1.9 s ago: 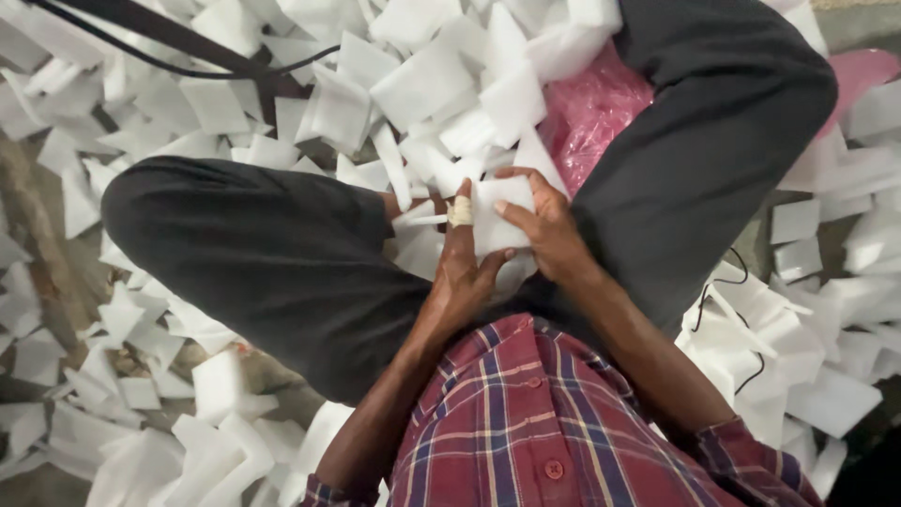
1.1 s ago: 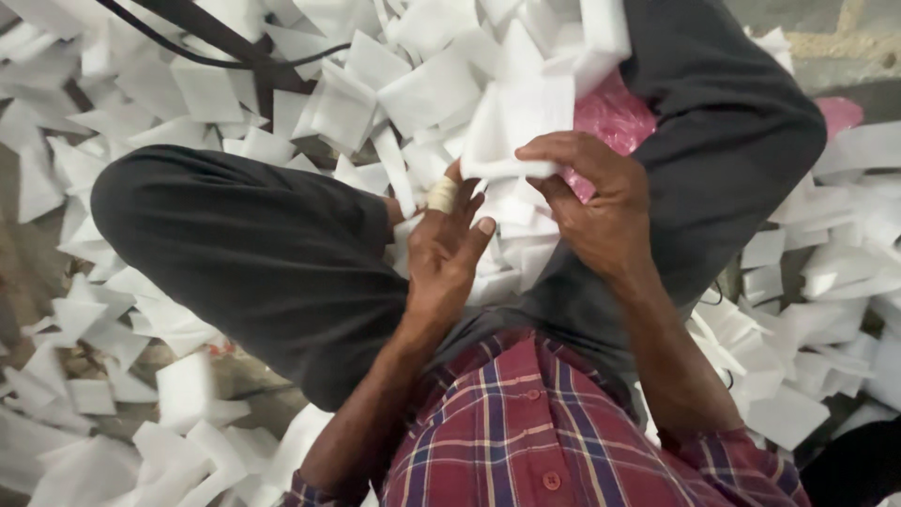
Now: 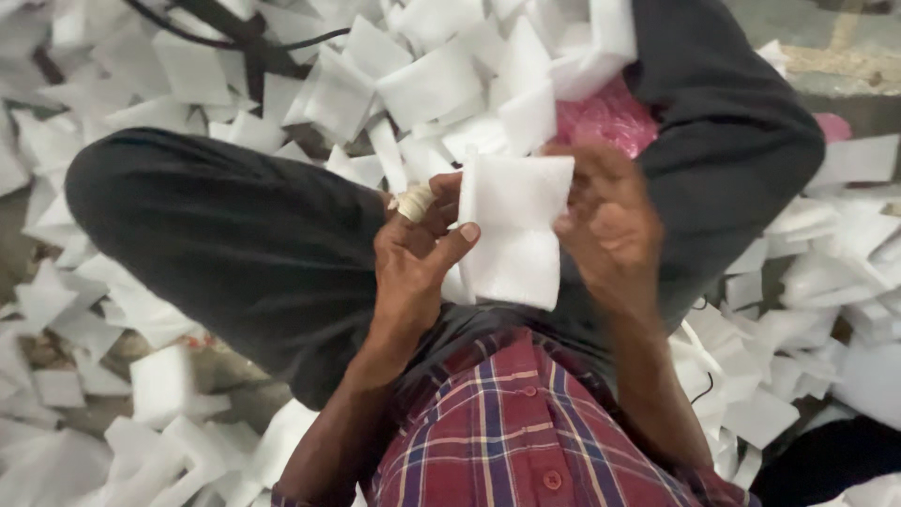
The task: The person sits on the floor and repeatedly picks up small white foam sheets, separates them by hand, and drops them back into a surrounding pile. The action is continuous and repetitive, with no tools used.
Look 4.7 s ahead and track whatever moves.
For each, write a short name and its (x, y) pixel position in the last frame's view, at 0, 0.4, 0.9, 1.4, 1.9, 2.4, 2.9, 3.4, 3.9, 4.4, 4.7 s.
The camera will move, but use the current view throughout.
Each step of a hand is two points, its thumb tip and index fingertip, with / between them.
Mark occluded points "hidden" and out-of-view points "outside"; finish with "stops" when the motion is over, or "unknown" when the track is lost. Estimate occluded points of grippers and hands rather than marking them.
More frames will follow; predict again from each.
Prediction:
white foam corner cap: (514, 228) (519, 206) (556, 102) (545, 142) (516, 188) (512, 185) (509, 178) (509, 206) (504, 189) (532, 110) (546, 235)
left hand: (478, 228)/(467, 177) (476, 175)/(473, 151) (487, 53)/(492, 24) (505, 97)/(501, 72) (489, 141)/(486, 128) (484, 173)/(481, 152) (483, 195)/(476, 174) (466, 207)/(467, 200) (469, 138)/(455, 121) (471, 81)/(486, 52) (491, 203)/(511, 176)
right hand: (559, 216)/(574, 162) (545, 168)/(551, 149) (585, 50)/(585, 17) (562, 99)/(568, 66) (527, 174)/(526, 141) (541, 214)/(512, 169) (535, 224)/(515, 194) (515, 222)/(525, 208) (525, 147)/(534, 113) (564, 71)/(571, 33) (580, 206)/(603, 152)

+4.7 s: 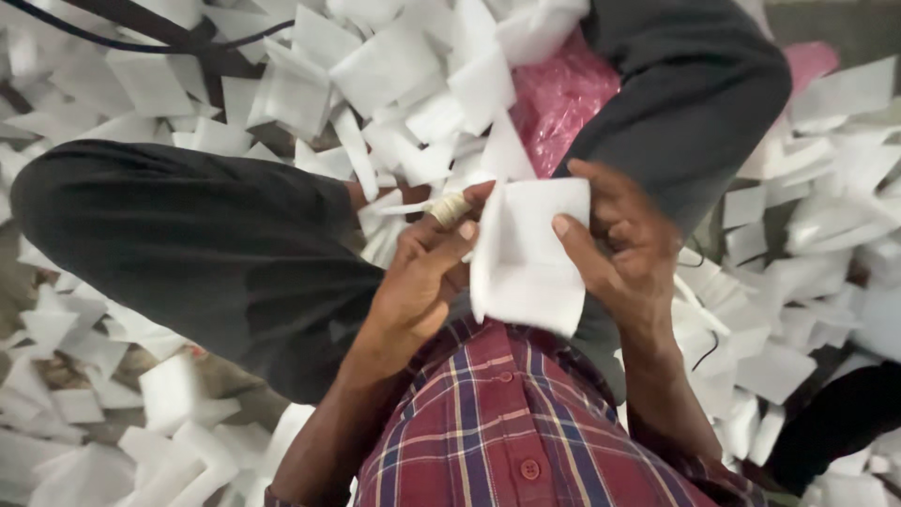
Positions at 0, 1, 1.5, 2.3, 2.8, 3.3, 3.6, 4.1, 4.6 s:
white foam corner cap: (529, 253) (493, 205) (464, 25) hidden hidden hidden hidden hidden hidden
folded white foam piece: (483, 87) (483, 87) (483, 87) (483, 87) (483, 87) (561, 61) (576, 23) outside outside
white foam sheet: (436, 117) (436, 117) (436, 117) (436, 117) (458, 122) (449, 114) (453, 110) (482, 234) (501, 215)
left hand: (471, 225)/(492, 194) (378, 160)/(460, 143) (302, 94)/(354, 90) (344, 107)/(356, 102) (437, 146)/(439, 103) (407, 123)/(406, 116) (409, 119)/(408, 111) (481, 187)/(486, 177) (457, 136)/(441, 118)
right hand: (561, 222)/(580, 166) (532, 186)/(533, 117) (505, 35)/outside (521, 84)/(543, 44) (463, 125)/(477, 95) (596, 43)/(603, 19) (601, 48)/(626, 10) (619, 38)/(640, 11) (600, 25)/(623, 2)

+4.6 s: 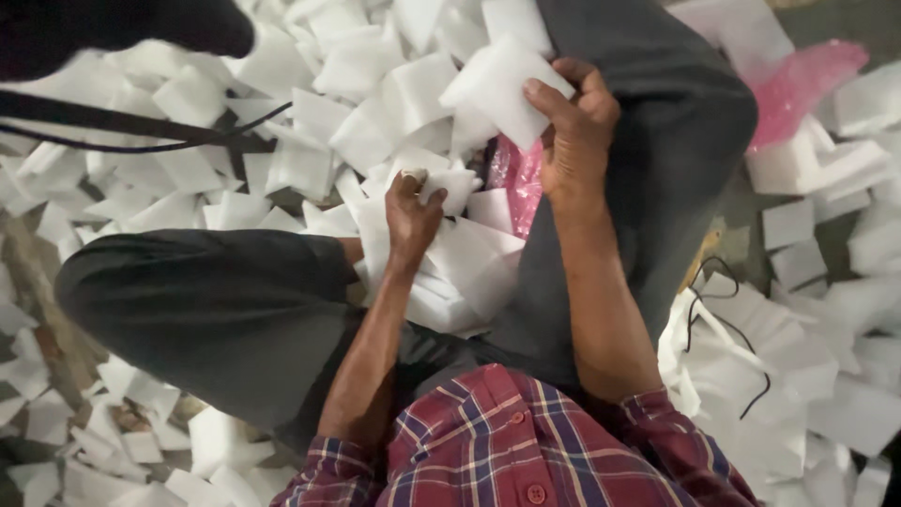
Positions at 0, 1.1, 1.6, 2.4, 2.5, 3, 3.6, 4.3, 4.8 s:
folded white foam piece: (507, 87) (522, 67) (514, 93) (481, 334) (488, 349) (356, 444) (339, 396) (349, 356) (342, 350)
small white foam square: (449, 190) hidden hidden (388, 329) (413, 359) (409, 374) (377, 315) (386, 295) (378, 307)
left hand: (440, 188)/(423, 175) (474, 149)/(441, 114) (499, 150)/(479, 135) (390, 346)/(372, 318) (393, 362)/(385, 344) (394, 361)/(380, 338) (375, 336)/(357, 287) (397, 325)/(367, 271) (317, 346)/(360, 259)
right hand: (533, 87)/(556, 62) (552, 78)/(574, 53) (526, 109)/(556, 50) (547, 281)/(548, 225) (551, 291)/(549, 240) (469, 348)/(478, 282) (443, 333)/(470, 266) (447, 315)/(471, 255) (438, 304)/(458, 238)

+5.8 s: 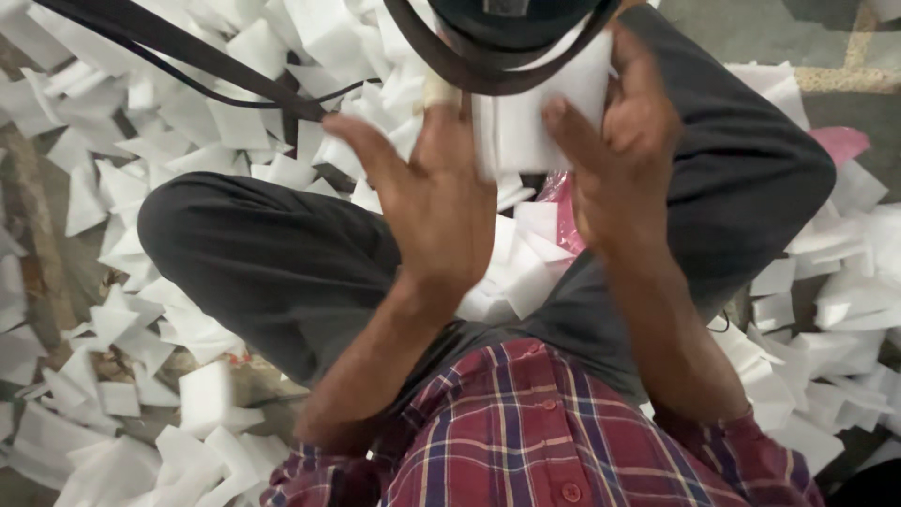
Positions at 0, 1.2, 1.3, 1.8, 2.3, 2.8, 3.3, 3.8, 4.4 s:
folded white foam piece: (542, 113) (514, 221) (517, 225) (572, 226) (543, 208) (573, 232) (565, 230) (543, 211) (528, 131)
small white foam square: (486, 134) hidden hidden (517, 222) (486, 196) (517, 219) (516, 223) (496, 219) hidden
left hand: (341, 124)/(465, 85) (502, 245)/(467, 184) (504, 240)/(470, 183) (429, 263)/(492, 164) (475, 219)/(473, 170) (529, 260)/(505, 188) (520, 262)/(503, 198) (413, 279)/(467, 166) (524, 181)/(470, 99)
right hand: (543, 100)/(584, 31) (499, 230)/(518, 193) (503, 233)/(521, 194) (604, 233)/(601, 165) (592, 250)/(560, 246) (584, 234)/(612, 173) (565, 218)/(584, 180) (543, 189)/(549, 147) (521, 90)/(543, 28)

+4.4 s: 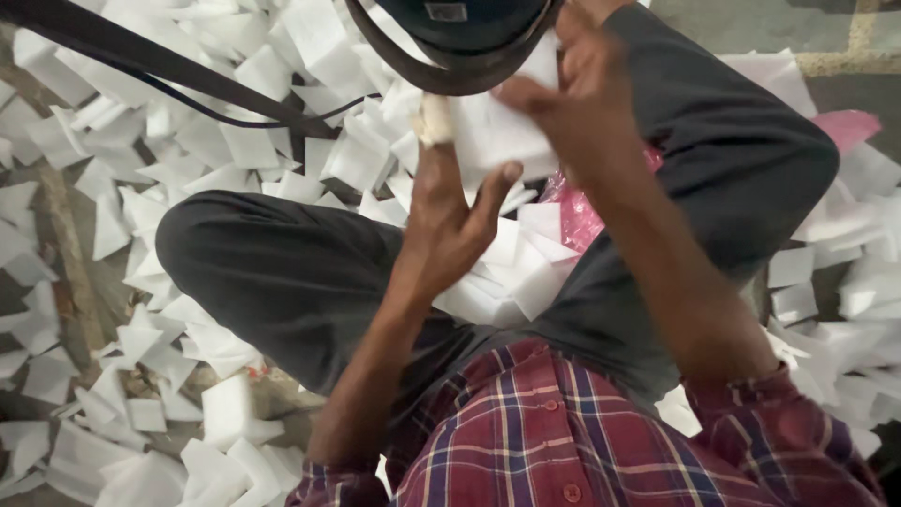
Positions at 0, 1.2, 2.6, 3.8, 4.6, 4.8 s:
folded white foam piece: (507, 124) (528, 220) (500, 188) (526, 194) (545, 241) (556, 251)
left hand: (508, 174)/(449, 98) (517, 259)/(486, 186) (459, 196)/(455, 159) (487, 192)/(487, 155) (511, 236)/(515, 207) (515, 241)/(519, 211)
right hand: (496, 85)/(512, 24) (546, 214)/(545, 176) (545, 247)/(518, 236) (543, 161)/(544, 141) (561, 213)/(560, 195) (576, 219)/(575, 199)

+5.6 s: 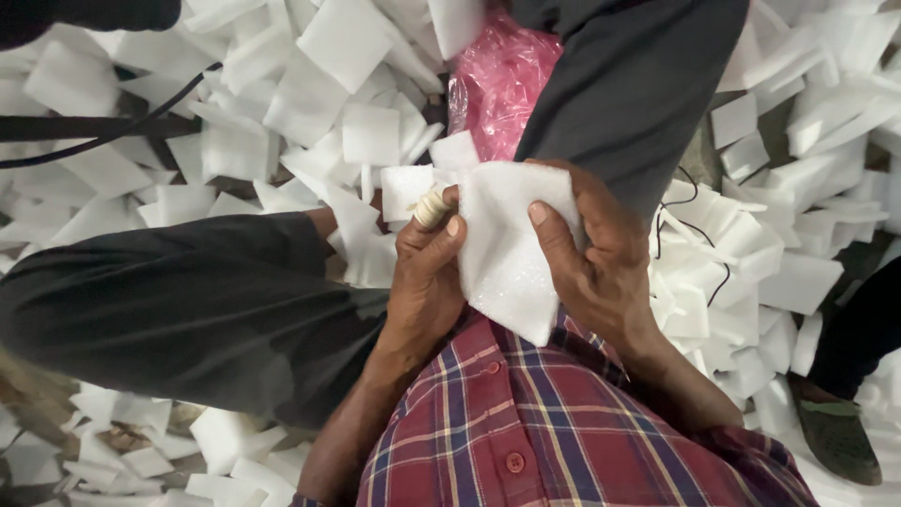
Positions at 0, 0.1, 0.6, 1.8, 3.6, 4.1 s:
folded white foam piece: (515, 246) (516, 247) (511, 233) (492, 229) hidden hidden
left hand: (458, 222)/(465, 195) (458, 222)/(466, 194) (466, 227)/(462, 193) (453, 268)/(438, 224) (557, 446)/(593, 427) (743, 506)/outside
right hand: (537, 203)/(539, 170) (538, 206)/(537, 173) (535, 226)/(523, 193) (489, 266)/(490, 248) unknown

